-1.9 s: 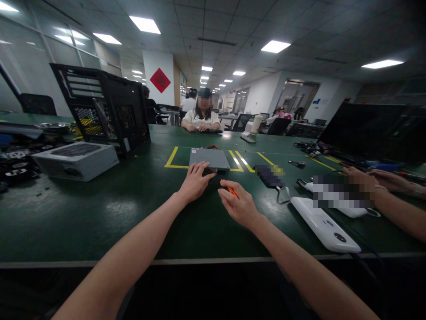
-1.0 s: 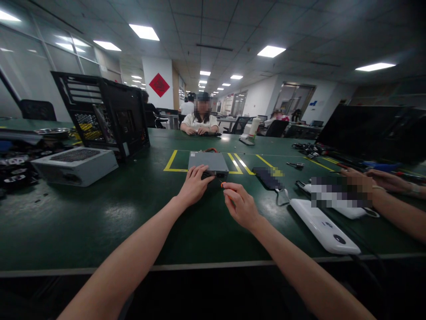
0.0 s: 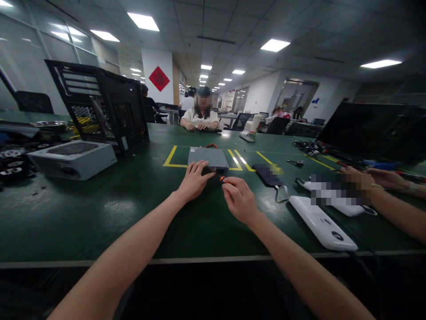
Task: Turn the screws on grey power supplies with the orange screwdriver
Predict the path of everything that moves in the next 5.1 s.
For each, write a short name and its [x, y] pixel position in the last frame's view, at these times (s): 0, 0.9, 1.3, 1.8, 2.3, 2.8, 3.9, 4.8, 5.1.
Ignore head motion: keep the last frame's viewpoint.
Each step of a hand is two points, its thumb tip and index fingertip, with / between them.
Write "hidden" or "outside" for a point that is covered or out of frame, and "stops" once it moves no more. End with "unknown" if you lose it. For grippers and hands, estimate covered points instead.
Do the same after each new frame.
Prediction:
orange and black screwdriver: [225, 181] [227, 183] [224, 184] [233, 184] [238, 185] [220, 201] [212, 198] [223, 194] [221, 197]
left hand: [205, 179]/[215, 174] [205, 178]/[215, 173] [205, 178]/[215, 173] [199, 172]/[208, 171] [198, 191]/[206, 194] [203, 180]/[206, 176] stops
right hand: [226, 191]/[221, 186] [227, 191]/[225, 182] [226, 195]/[220, 190] [233, 191]/[235, 183] [238, 184]/[242, 179] [221, 215]/[220, 219] [209, 222]/[208, 227] [228, 206]/[227, 212] [223, 210]/[223, 214]

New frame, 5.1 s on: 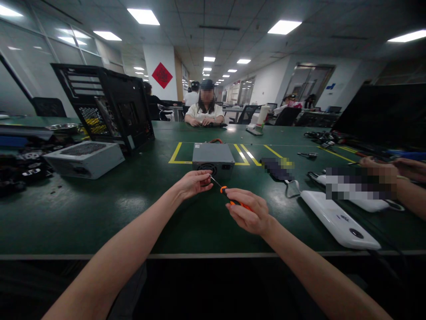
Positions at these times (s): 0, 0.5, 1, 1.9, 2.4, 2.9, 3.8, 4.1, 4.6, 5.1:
orange and black screwdriver: [226, 193] [220, 194] [220, 196] [218, 197] [225, 192] [237, 185] [237, 183] [241, 180] stops
left hand: [209, 176]/[212, 172] [209, 175]/[213, 172] [211, 174]/[212, 177] [210, 170]/[216, 175] [210, 174]/[215, 178] [211, 177]/[215, 178] [211, 178]/[215, 178] [211, 178]/[215, 179] [216, 180]/[219, 177] [212, 182]/[221, 171]
right hand: [229, 207]/[229, 211] [221, 213]/[222, 218] [219, 214]/[219, 220] [216, 216]/[214, 221] [223, 209]/[222, 213] [237, 200]/[235, 203] [237, 197]/[235, 196] [242, 193]/[238, 189] [239, 193]/[239, 190] [241, 189]/[240, 186]

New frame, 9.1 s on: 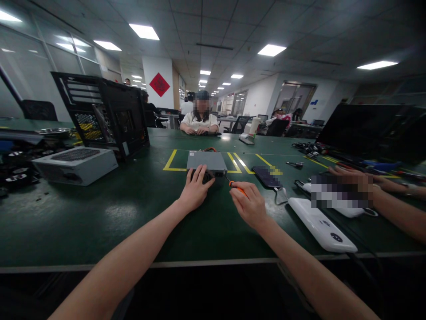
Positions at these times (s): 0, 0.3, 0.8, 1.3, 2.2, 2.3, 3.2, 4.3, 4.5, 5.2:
left hand: [206, 189]/[215, 179] [205, 189]/[215, 179] [206, 189]/[215, 179] [206, 189]/[215, 179] [206, 189]/[215, 179] [206, 189]/[215, 179] [206, 189]/[215, 179] [207, 187]/[217, 178] [213, 186]/[223, 178] [213, 187]/[224, 179]
right hand: [234, 195]/[229, 192] [235, 195]/[230, 191] [235, 195]/[233, 190] [236, 195]/[235, 189] [236, 196]/[232, 190] [235, 194]/[232, 191] [236, 195]/[236, 188] [237, 195]/[234, 189] [235, 194]/[234, 190] [232, 200]/[233, 201]

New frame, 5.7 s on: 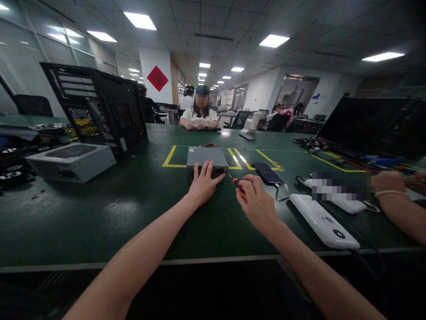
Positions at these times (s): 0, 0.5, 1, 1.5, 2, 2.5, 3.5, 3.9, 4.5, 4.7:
right hand: [240, 189]/[239, 185] [236, 191]/[232, 185] [234, 192]/[234, 185] [236, 184]/[239, 179] [239, 184]/[238, 178] [235, 196]/[228, 186] [237, 195]/[226, 185] [243, 186]/[244, 183] [236, 192]/[230, 185] [235, 187]/[234, 180]

